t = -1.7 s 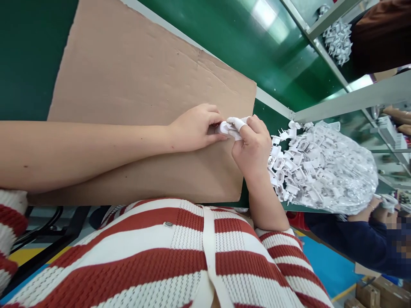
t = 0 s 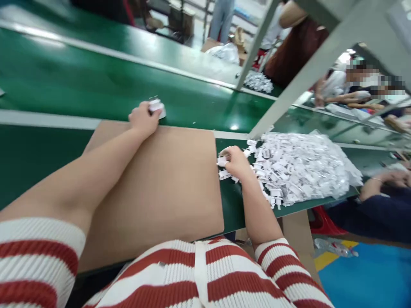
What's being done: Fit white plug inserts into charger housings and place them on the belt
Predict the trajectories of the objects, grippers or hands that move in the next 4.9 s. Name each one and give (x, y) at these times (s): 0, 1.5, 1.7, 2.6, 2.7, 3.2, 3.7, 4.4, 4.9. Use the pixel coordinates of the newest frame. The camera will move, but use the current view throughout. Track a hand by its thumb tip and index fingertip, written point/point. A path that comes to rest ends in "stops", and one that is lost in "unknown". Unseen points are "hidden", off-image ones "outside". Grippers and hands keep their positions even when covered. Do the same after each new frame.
white charger housing: (157, 110) hidden (145, 71) (145, 71) (145, 71) (145, 71) hidden hidden hidden
white two-pin plug insert: (155, 104) hidden (133, 57) (133, 57) (133, 57) (133, 57) hidden hidden hidden
white charger housing: hidden (250, 124) (250, 124) (250, 124) (232, 121) (200, 138) (187, 170) stops
white two-pin plug insert: (222, 161) (196, 167) (195, 173) (193, 174) (193, 174) (210, 152) (190, 166) (182, 170) (183, 169)
right hand: (226, 163)/(220, 155) (198, 170)/(192, 163) (198, 176)/(192, 171) (198, 177)/(190, 172) (198, 177)/(190, 172) (209, 155)/(208, 147) (196, 165)/(193, 157) (191, 167)/(183, 166) (188, 170)/(184, 155)

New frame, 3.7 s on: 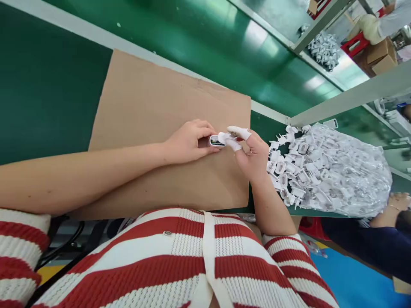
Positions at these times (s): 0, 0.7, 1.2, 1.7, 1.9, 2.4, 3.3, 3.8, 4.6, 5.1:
white charger housing: (216, 141) (211, 142) (211, 141) (215, 144) (212, 148) (207, 154) (206, 153) (209, 145) (224, 115) (193, 26)
white two-pin plug insert: (223, 138) (207, 138) (204, 140) (214, 154) (212, 158) (205, 160) (194, 147) (201, 119) (221, 97) (192, 9)
white two-pin plug insert: hidden hidden hidden hidden hidden hidden hidden hidden (274, 146) (250, 145)
left hand: (220, 150)/(220, 140) (220, 147)/(218, 143) (218, 147)/(219, 142) (211, 161)/(223, 139) (209, 159)/(218, 143) (204, 136)/(214, 148) (211, 155)/(224, 142) (211, 131)/(232, 130) (209, 109)/(211, 108) (200, 38)/(183, 30)
right hand: (230, 139)/(229, 129) (224, 140)/(215, 135) (220, 142)/(221, 124) (226, 146)/(221, 134) (226, 152)/(219, 140) (216, 157)/(213, 145) (228, 155)/(234, 141) (214, 161)/(239, 140) (271, 144)/(267, 137) (247, 150)/(254, 145)

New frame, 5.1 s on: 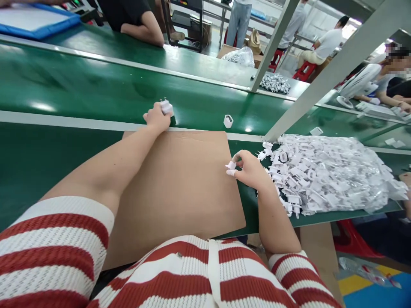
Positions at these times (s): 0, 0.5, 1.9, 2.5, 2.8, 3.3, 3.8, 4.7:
white charger housing: (168, 110) (156, 112) hidden hidden hidden hidden hidden hidden
white two-pin plug insert: (164, 104) (151, 104) hidden hidden hidden hidden hidden hidden
white charger housing: (228, 121) (218, 119) (194, 170) (191, 171) (188, 173) (190, 172) (186, 170) (195, 118)
white two-pin plug insert: (231, 167) (224, 162) (185, 169) (186, 170) (176, 174) (166, 175) (183, 169) (190, 113)
left hand: (179, 108)/(169, 107) (226, 126)/(213, 112) (209, 173)/(203, 173) (209, 173)/(202, 174) (209, 174)/(202, 174) (209, 175)/(207, 173) (208, 174)/(208, 168) (195, 126)/(188, 118)
right hand: (229, 172)/(234, 166) (224, 164)/(223, 154) (209, 166)/(202, 162) (212, 166)/(207, 168) (211, 167)/(205, 167) (209, 166)/(205, 164) (211, 166)/(205, 158) (257, 161)/(252, 152)

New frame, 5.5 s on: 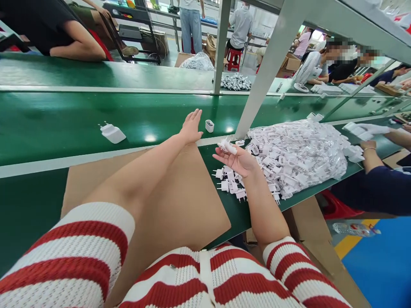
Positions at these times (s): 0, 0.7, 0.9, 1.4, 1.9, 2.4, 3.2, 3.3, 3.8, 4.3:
white charger housing: (209, 126) (181, 169) (162, 192) (152, 197) (152, 199) (151, 199) (125, 209) (115, 213) (102, 217) (117, 213)
white two-pin plug insert: (225, 145) (196, 160) (176, 178) (147, 197) (143, 199) (144, 200) (130, 206) (122, 214) (110, 221) (125, 224)
left hand: (203, 134)/(202, 113) (195, 173)/(187, 166) (187, 197)/(179, 182) (178, 193)/(179, 188) (179, 193)/(179, 189) (179, 192)/(179, 189) (163, 206)/(168, 184) (159, 208)/(163, 184) (148, 210)/(155, 185) (157, 219)/(124, 193)
right hand: (225, 146)/(224, 143) (201, 160)/(204, 156) (189, 177)/(186, 164) (175, 189)/(165, 182) (173, 188)/(168, 185) (175, 188)/(169, 186) (176, 193)/(166, 185) (177, 193)/(163, 188) (179, 197)/(165, 192) (187, 202)/(181, 193)

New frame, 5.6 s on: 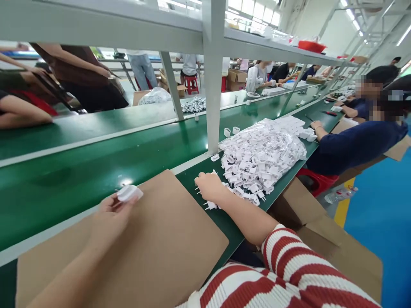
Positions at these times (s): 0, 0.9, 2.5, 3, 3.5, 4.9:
white charger housing: (227, 133) (227, 133) (227, 133) (227, 133) (227, 133) (167, 227)
white two-pin plug insert: hidden (155, 201) hidden (178, 195) (171, 200) (151, 225)
right hand: (206, 191)/(200, 188) (172, 205)/(171, 191) unknown

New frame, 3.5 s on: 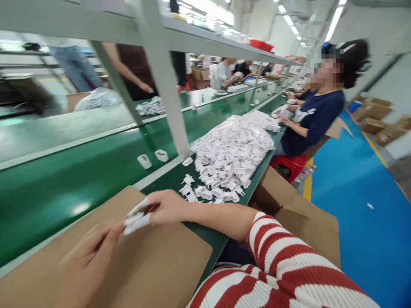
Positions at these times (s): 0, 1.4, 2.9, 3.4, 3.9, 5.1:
white charger housing: (145, 161) (131, 258) (128, 268) (122, 265) (79, 300) (6, 247)
white two-pin plug insert: (134, 222) (106, 263) (113, 275) (112, 268) outside outside
white charger housing: (161, 155) (161, 155) (161, 155) (161, 155) (161, 155) (95, 242)
white two-pin plug insert: hidden hidden hidden hidden (188, 183) (133, 219)
right hand: (143, 225)/(136, 217) (138, 237)/(126, 239) (146, 243)/(145, 254) (148, 229)/(131, 216) (189, 185)/(180, 183) (133, 214)/(136, 208)

